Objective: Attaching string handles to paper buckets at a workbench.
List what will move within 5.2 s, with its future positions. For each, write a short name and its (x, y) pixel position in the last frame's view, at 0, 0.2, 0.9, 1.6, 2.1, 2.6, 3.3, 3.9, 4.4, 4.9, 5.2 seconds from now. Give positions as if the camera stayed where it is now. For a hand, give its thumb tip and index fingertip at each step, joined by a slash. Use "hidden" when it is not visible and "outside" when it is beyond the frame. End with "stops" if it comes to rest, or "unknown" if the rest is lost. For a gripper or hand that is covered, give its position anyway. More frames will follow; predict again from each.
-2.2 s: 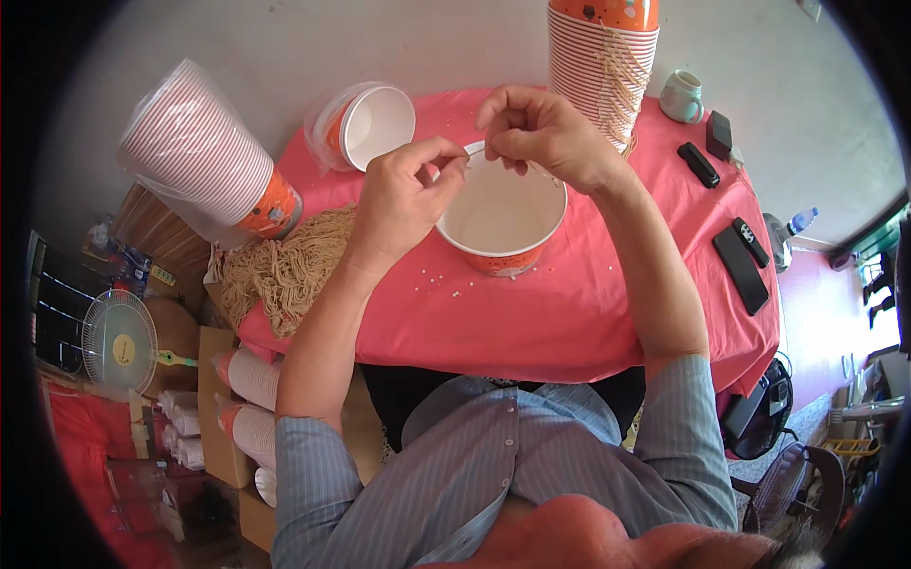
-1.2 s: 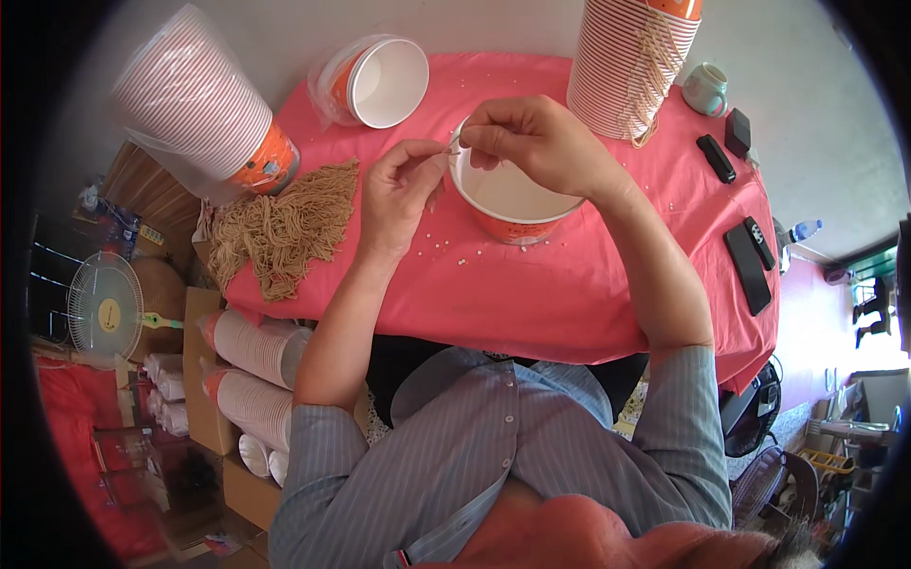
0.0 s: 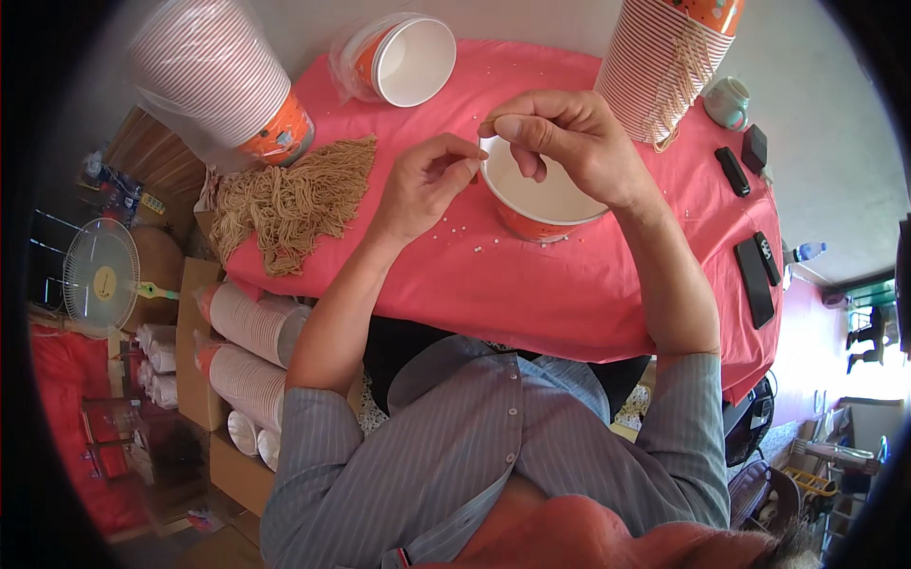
orange Halloween paper bucket: (545, 192) (545, 192) (525, 132) (495, 139) (602, 0) outside outside stops
piece of tan twine: (481, 144) (491, 140) (517, 117) (490, 96) hidden hidden hidden hidden hidden hidden hidden
left hand: (474, 166)/(483, 160) (475, 166)/(486, 160) (447, 106)/(455, 95) (433, 103)/(437, 103) (448, 117)/(450, 113) (445, 113)/(448, 106) (448, 116)/(451, 110) (448, 119)/(451, 113) (456, 124)/(458, 119) stops
right hand: (506, 121)/(487, 132) (524, 124)/(503, 132) (582, 157)/(575, 128) (542, 177)/(548, 134) (717, 22)/(697, 15) unknown

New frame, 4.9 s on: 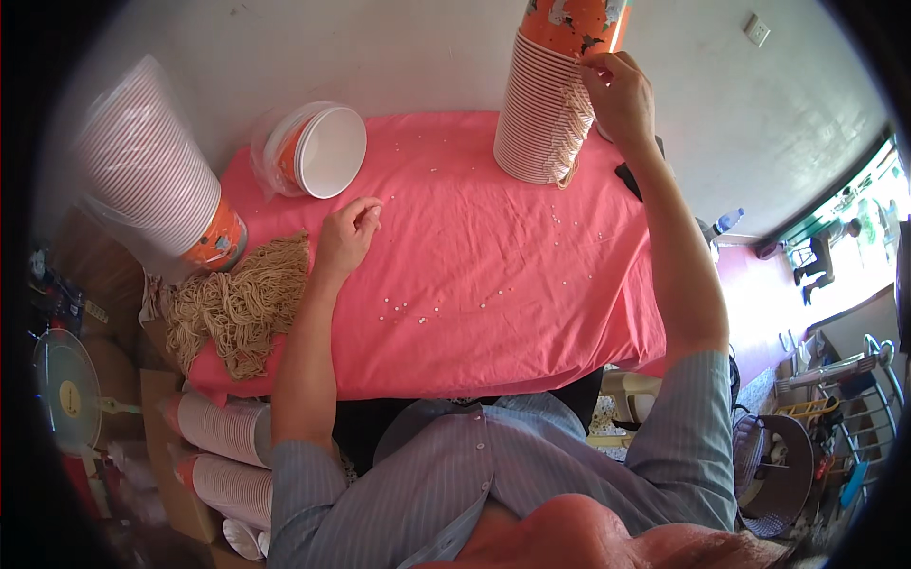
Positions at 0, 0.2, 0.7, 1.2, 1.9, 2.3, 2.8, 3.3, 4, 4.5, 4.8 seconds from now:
orange Halloween paper bucket: (330, 152) (330, 152) (330, 152) (330, 152) (330, 152) (330, 152) (330, 152) (326, 135) (398, 198) (406, 196) (408, 200)
left hand: (378, 209)/(380, 204) (379, 209)/(380, 205) (384, 208)/(385, 202) (579, 64)/(571, 61) (577, 69)/(583, 62) (422, 89)/(426, 78) (312, 178)/(303, 180) (314, 184)/(308, 177) (225, 224)/(223, 220) (255, 263)/(256, 261) (251, 264)/(251, 261)
right hand: (586, 68)/(586, 63) (579, 77)/(580, 72) (581, 86)/(581, 83) (588, 86)/(587, 82) (587, 97)/(588, 95) (597, 120)/(597, 110) (369, 179)/(370, 167) (315, 171)/(324, 178) (441, 204)/(428, 195) (415, 219)/(411, 210) (415, 225)/(414, 219)

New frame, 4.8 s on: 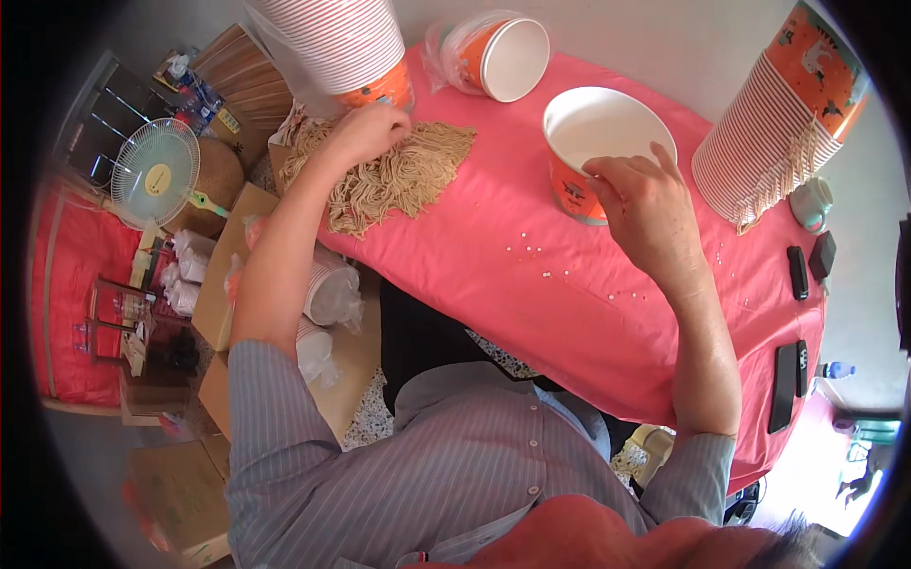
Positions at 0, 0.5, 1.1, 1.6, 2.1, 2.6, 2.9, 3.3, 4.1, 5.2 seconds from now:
orange Halloween paper bucket: (602, 148) (622, 160) (622, 160) (622, 160) (604, 158) (591, 154) (577, 153) (579, 152) (578, 154) (560, 105)
piece of tan twine: hidden (466, 56) (639, 148) (709, 200) (692, 270) (678, 269) (667, 268) (668, 265) (666, 259) (644, 233)
left hand: (404, 133)/(405, 131) (449, 60)/(449, 68) (625, 177)/(625, 169) (646, 176)/(649, 165) (585, 199)/(588, 170) (590, 174)/(583, 165) (570, 167)/(567, 163) (577, 169)/(572, 164) (591, 190)/(582, 182) (589, 157)/(590, 147)
right hand: (596, 178)/(597, 171) (598, 188)/(591, 168) (656, 128)/(626, 135) (747, 134)/(718, 135) (736, 158)/(730, 152) (669, 161)/(669, 157) (626, 162)/(626, 157) (633, 169)/(629, 165) (633, 178)/(629, 174) (626, 180)/(624, 183)

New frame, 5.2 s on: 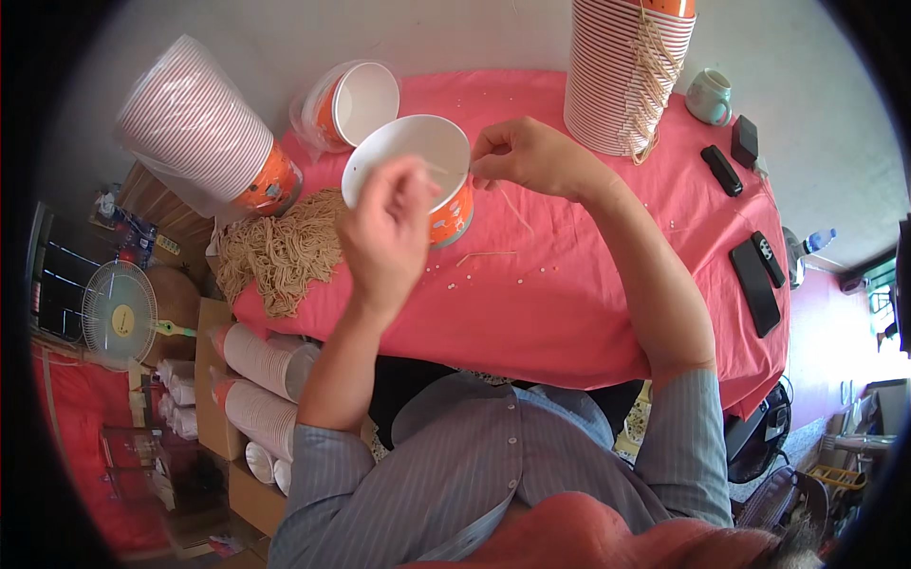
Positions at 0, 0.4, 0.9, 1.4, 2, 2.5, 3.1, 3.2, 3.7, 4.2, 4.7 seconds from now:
piece of tan twine: (512, 211) (485, 241) (488, 238) (457, 179) (450, 214) (431, 236) (425, 234) (423, 234) (416, 221) (416, 218) (425, 230)
left hand: (419, 171)/(417, 162) (455, 203)/(453, 191) (455, 168)/(458, 178) (433, 145)/(444, 147) (434, 172)/(448, 175) (412, 183)/(419, 179) (401, 187)/(397, 179) (400, 187)/(396, 180) (401, 192)/(419, 191) (406, 193)/(429, 190) (409, 193)/(426, 195)
right hand: (479, 171)/(483, 174) (471, 168)/(474, 180) (465, 178)/(475, 188) (454, 198)/(472, 210) (451, 161)/(444, 168) (416, 172)/(409, 162) (415, 173)/(411, 167) (416, 171)/(412, 168) (419, 176)/(415, 172) (423, 179)/(419, 179) (428, 173)/(415, 163)

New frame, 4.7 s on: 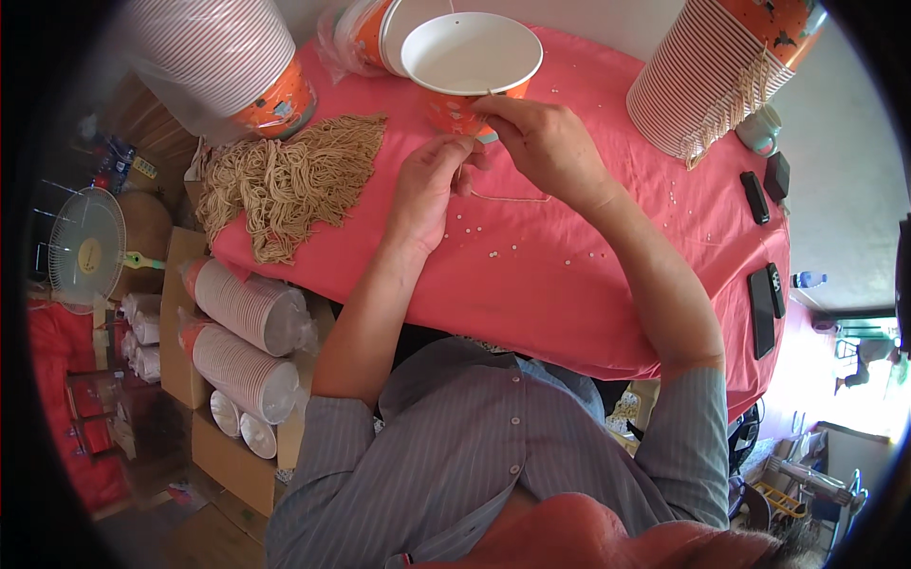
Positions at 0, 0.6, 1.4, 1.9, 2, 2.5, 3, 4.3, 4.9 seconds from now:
piece of tan twine: (474, 185) (473, 187) (469, 184) (467, 181) (467, 182) (467, 177) (477, 196) (515, 78) (555, 102)
left hand: (464, 140)/(481, 145) (467, 139)/(483, 145) (466, 138)/(482, 143) (466, 138)/(480, 145) (464, 138)/(479, 145) (457, 137)/(472, 140) (469, 140)/(478, 148) (519, 61)/(513, 83) (572, 51)/(561, 78)
right hand: (494, 122)/(481, 107) (504, 136)/(489, 123) (501, 136)/(499, 130) (489, 146)/(485, 145) (489, 148)/(485, 148) (491, 150)/(490, 145) (507, 125)/(505, 116) (540, 112)/(530, 93) (540, 90)/(535, 88)

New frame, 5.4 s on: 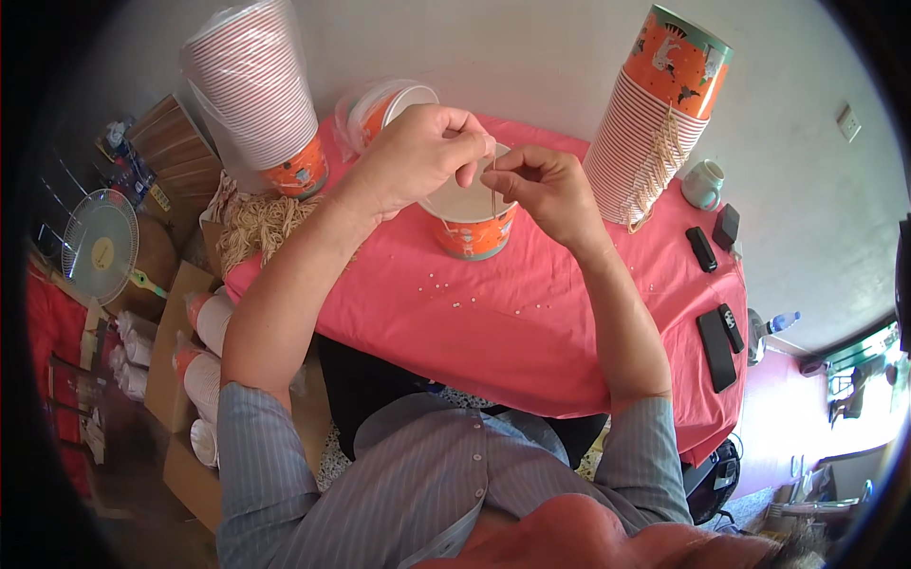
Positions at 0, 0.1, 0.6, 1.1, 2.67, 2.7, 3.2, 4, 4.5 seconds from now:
orange Halloween paper bucket: (471, 205) (471, 205) (471, 205) (471, 205) (471, 205) (471, 205) (471, 205) (528, 166) (527, 172)
piece of tan twine: (492, 178) (496, 178) (473, 131) (529, 162) (475, 180) (475, 181) (488, 165) (468, 186) (458, 193)
left hand: (492, 140)/(488, 156) (495, 139)/(491, 156) (454, 80)/(460, 100) (517, 141)/(514, 159) (460, 177)/(459, 183) (461, 177)/(461, 184) (426, 192)/(434, 177) (472, 239)/(473, 222) (472, 244)/(472, 227)
right hand: (489, 179)/(488, 177) (493, 179)/(491, 177) (502, 212)/(500, 208) (529, 176)/(517, 137) (484, 180)/(482, 165) (481, 181)/(479, 166) (501, 167)/(503, 164) (480, 188)/(483, 189) (472, 196)/(474, 200)

